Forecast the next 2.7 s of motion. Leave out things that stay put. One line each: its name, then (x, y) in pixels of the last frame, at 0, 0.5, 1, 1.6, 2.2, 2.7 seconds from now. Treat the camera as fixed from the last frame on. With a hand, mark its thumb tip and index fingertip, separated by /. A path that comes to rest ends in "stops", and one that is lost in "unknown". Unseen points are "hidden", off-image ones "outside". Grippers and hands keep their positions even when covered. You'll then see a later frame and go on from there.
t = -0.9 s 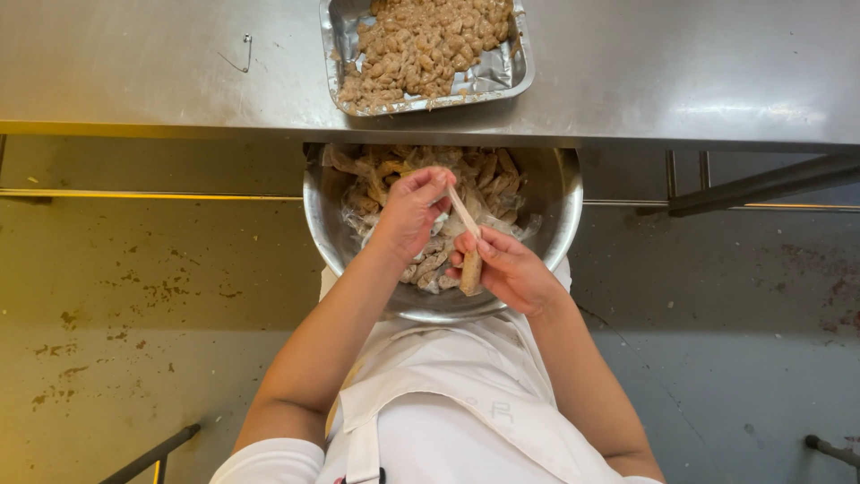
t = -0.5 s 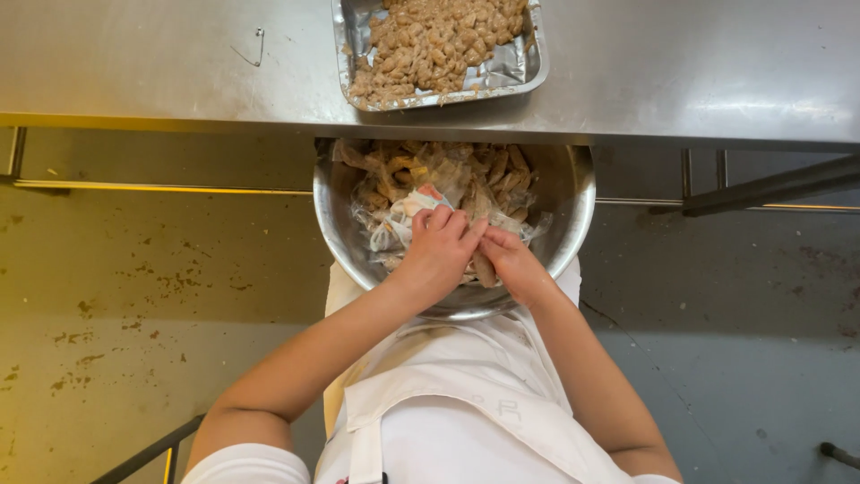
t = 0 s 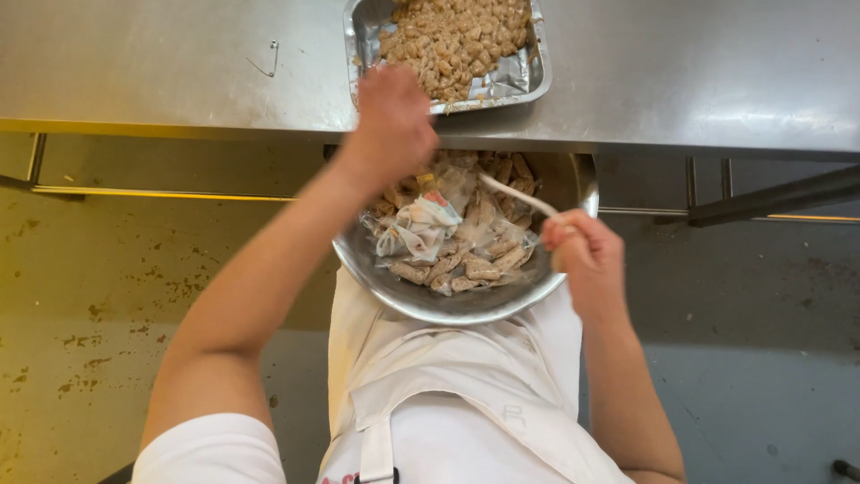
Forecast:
small sausage in translucent casing: (546, 212) (460, 211) (454, 222) (457, 242) (455, 255) (462, 254)
left hand: (407, 116)/(412, 126) (456, 224)/(432, 170) (447, 214)/(454, 227) (455, 234)/(451, 209) (449, 255)/(447, 249) (454, 244)/(456, 244)
right hand: (558, 238)/(542, 239) (474, 217)/(473, 222) (473, 214)/(467, 220) (464, 245)/(463, 240) (457, 252)/(462, 242) (462, 257)/(451, 254)

